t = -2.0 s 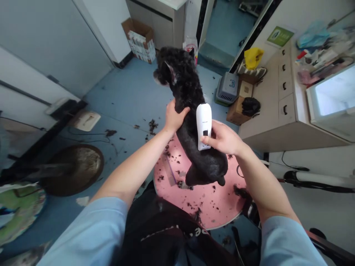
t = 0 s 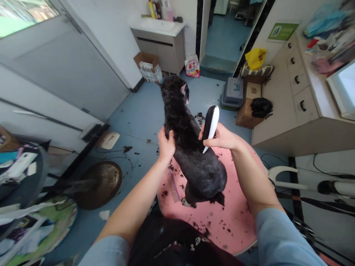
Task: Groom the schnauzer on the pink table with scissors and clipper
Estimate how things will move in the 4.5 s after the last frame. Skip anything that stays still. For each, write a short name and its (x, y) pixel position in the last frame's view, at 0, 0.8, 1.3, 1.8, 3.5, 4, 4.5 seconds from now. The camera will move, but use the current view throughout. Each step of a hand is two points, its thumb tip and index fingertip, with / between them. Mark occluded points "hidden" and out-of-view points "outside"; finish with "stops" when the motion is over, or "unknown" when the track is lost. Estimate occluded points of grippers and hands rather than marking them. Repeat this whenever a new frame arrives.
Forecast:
white and black electric clipper: (210, 128) (211, 131) (223, 156) (196, 133) (194, 143) (200, 167) (209, 169)
black schnauzer dog: (189, 142) (189, 140) (190, 141) (189, 127) stops
left hand: (171, 129)/(168, 124) (168, 150)/(169, 143) (179, 153)/(172, 143) (196, 161)/(182, 144) (190, 160)/(183, 144) unknown
right hand: (203, 143)/(201, 136) (203, 146)/(209, 141) (206, 171)/(210, 163) (178, 146)/(187, 139) (184, 160)/(190, 154) (190, 178)/(194, 171) (194, 190)/(199, 184)

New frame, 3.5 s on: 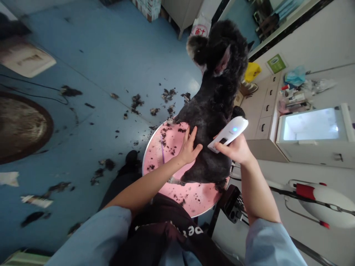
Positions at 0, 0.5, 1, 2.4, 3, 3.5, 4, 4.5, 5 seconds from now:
white and black electric clipper: (229, 134) (226, 155) (229, 158) (221, 184) (230, 166) (209, 176) (230, 173) (235, 170) (228, 175)
black schnauzer dog: (211, 111) (211, 111) (211, 112) (208, 123) (210, 123) (209, 125) (208, 128) stops
right hand: (214, 145)/(216, 141) (214, 162)/(215, 156) (210, 171)/(214, 167) (210, 187)/(213, 176) (220, 173)/(219, 167) (209, 182)/(211, 174) (224, 175)/(224, 169) (230, 173)/(230, 166) (223, 176)/(224, 171)

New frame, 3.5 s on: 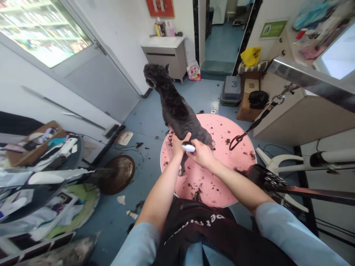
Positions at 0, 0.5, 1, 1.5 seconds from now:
white and black electric clipper: (189, 148) (214, 142) (216, 137) (219, 146)
right hand: (189, 153)/(191, 146) (204, 144)/(206, 140) (207, 140)/(208, 135) (209, 147)/(212, 144)

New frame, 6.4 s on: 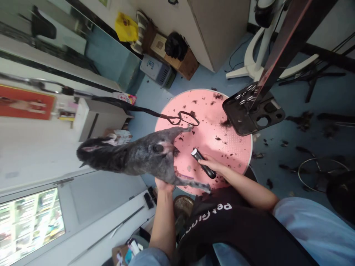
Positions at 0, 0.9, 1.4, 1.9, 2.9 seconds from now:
white and black electric clipper: (204, 163) (182, 156) (180, 157) (178, 159) (181, 153)
left hand: (160, 163)/(169, 163) (154, 171)/(165, 167) (153, 173)/(163, 168) (154, 173)/(164, 168) (157, 174)/(163, 172)
right hand: (197, 162)/(195, 159) (184, 162)/(180, 152) (182, 162)/(180, 155) (180, 162)/(176, 157) (180, 160)/(181, 152)

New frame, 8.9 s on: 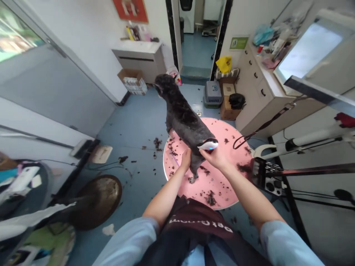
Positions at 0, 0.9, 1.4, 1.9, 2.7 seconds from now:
white and black electric clipper: (211, 155) (210, 142) (200, 170) (220, 155) (213, 133)
left hand: (190, 146)/(194, 149) (194, 145)/(196, 152) (192, 145)/(189, 141) unknown

